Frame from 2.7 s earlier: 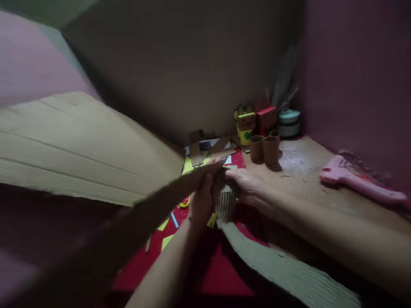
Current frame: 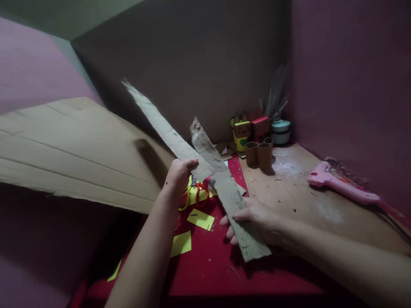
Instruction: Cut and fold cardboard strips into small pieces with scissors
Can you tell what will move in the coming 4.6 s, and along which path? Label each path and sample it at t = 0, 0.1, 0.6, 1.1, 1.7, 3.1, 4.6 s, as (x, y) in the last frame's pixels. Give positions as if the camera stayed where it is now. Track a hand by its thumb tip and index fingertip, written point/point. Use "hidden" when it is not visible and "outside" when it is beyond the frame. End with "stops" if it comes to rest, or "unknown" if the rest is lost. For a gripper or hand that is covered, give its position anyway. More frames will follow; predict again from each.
corrugated cardboard strip with black print: (225, 188) (235, 180) (231, 172) (206, 169) (200, 193) (233, 198) (242, 182)
plain flat cardboard strip: (170, 137) (173, 142) (200, 163) (197, 179) stops
scissors with red and yellow handles: (194, 187) (194, 187) (194, 187) (194, 187) (194, 187) (194, 187) (182, 203)
left hand: (193, 154)/(196, 152) (195, 160)/(196, 158) (213, 177)/(211, 176) (216, 170)/(222, 173) (183, 166)/(185, 164) (231, 194)/(229, 202) (193, 220)/(189, 203)
right hand: (233, 219)/(226, 213) (236, 208)/(230, 201) (232, 196)/(230, 190) (228, 218)/(221, 217) (228, 235)/(222, 232) (226, 181)/(224, 177) (237, 179)/(234, 169)

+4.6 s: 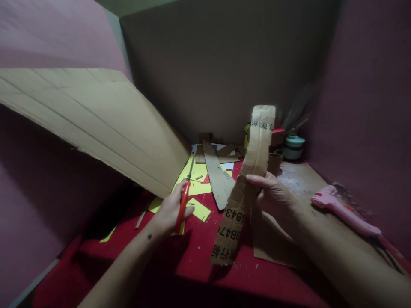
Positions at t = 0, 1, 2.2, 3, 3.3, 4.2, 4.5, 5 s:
corrugated cardboard strip with black print: (249, 181) (261, 164) (260, 169) (264, 165) (268, 164) (263, 167) (259, 173) (254, 176)
scissors with red and yellow handles: (187, 187) (218, 215) (203, 191) (204, 216) (214, 215) (221, 211) (221, 211) (214, 207)
left hand: (193, 206)/(193, 189) (210, 232)/(216, 198) (201, 214)/(202, 179) (192, 230)/(201, 204) (199, 229)/(209, 201) (205, 231)/(214, 221) (209, 228)/(215, 223) (213, 228)/(214, 227)
right hand: (245, 176)/(243, 168) (248, 178)/(248, 163) (248, 178)/(252, 170) (253, 170)/(258, 164) (253, 172)/(259, 163) (251, 177)/(252, 170) (249, 176)/(249, 169) (247, 178)/(249, 173)

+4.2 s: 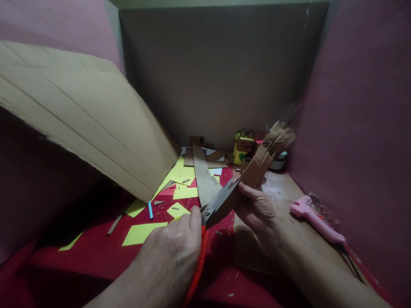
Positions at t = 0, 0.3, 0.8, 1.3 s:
corrugated cardboard strip with black print: (250, 175) (246, 181) (241, 183) (242, 184)
scissors with red and yellow handles: (206, 218) (206, 217) (199, 214) hidden
left hand: (188, 239)/(198, 228) (193, 236)/(198, 231) (197, 236)/(197, 234) unknown

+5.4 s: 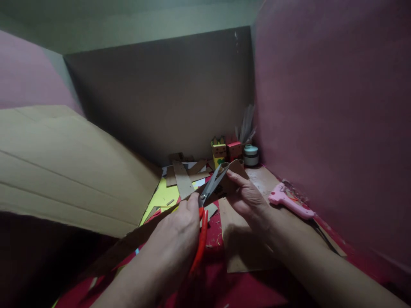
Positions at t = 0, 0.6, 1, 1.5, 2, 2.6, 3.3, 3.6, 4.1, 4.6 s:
corrugated cardboard strip with black print: (145, 233) (137, 239) (130, 245) (127, 248) (185, 217) (185, 218) (181, 223) (179, 224) (187, 208) (196, 204)
scissors with red and yellow handles: (204, 204) (210, 198) (208, 202) (208, 203) (185, 189) (183, 199) (186, 199) (183, 201) (181, 193) (177, 196)
left hand: (202, 228)/(207, 198) (211, 217)/(215, 206) (200, 219)/(207, 210) (199, 217)/(207, 212) (189, 207)/(196, 195) (188, 218)/(194, 207) (192, 217)/(194, 211) (190, 220)/(192, 211) (188, 210)/(190, 199) (183, 215)/(186, 199)
right hand: (227, 171)/(228, 166) (230, 171)/(228, 168) (228, 173)/(227, 172) (225, 175)/(226, 175) (236, 165)/(234, 163) (236, 166)/(237, 164) (236, 170)/(238, 168) (234, 173)/(235, 170) (216, 191)/(216, 192) (214, 191)/(212, 194)

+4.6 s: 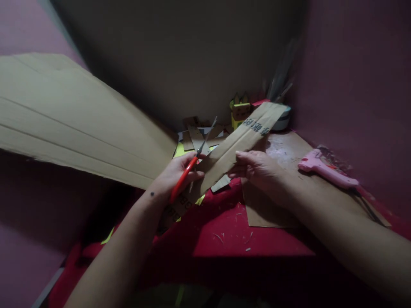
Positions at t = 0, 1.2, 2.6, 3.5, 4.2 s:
corrugated cardboard strip with black print: (217, 164) (214, 174) (217, 168) (224, 165) (232, 149)
scissors with red and yellow handles: (197, 156) (195, 151) (189, 155) (201, 157) (208, 157)
left hand: (205, 173)/(206, 159) (215, 155)/(212, 146) (204, 153)/(204, 152) (218, 169)/(212, 151) (226, 175)/(222, 159)
right hand: (236, 152)/(235, 155) (217, 184)/(219, 185) (223, 188)/(210, 194) (223, 174)/(220, 161) (226, 164)/(223, 153)

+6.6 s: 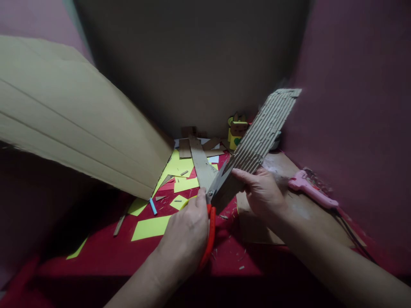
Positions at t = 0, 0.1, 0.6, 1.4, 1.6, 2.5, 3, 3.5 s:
corrugated cardboard strip with black print: (254, 150) (259, 145) (258, 146) (249, 152) (247, 155) (246, 160) (247, 157) (248, 155)
scissors with red and yellow handles: (211, 200) (212, 198) (212, 197) (209, 198) (210, 199) (204, 206) (202, 207) (205, 204)
left hand: (204, 215)/(206, 191) (204, 211)/(206, 190) (200, 213)/(202, 190) (197, 215)/(202, 195) (196, 215)/(202, 196) (190, 225)/(199, 205) (188, 222)/(196, 200) (190, 218)/(199, 198)
right hand: (234, 170)/(238, 166) (234, 171)/(238, 171) (233, 171)/(230, 172) (233, 170)/(228, 173) (233, 171)/(228, 175) (242, 163)/(243, 161) (239, 167)/(241, 164) (237, 169)/(238, 167)

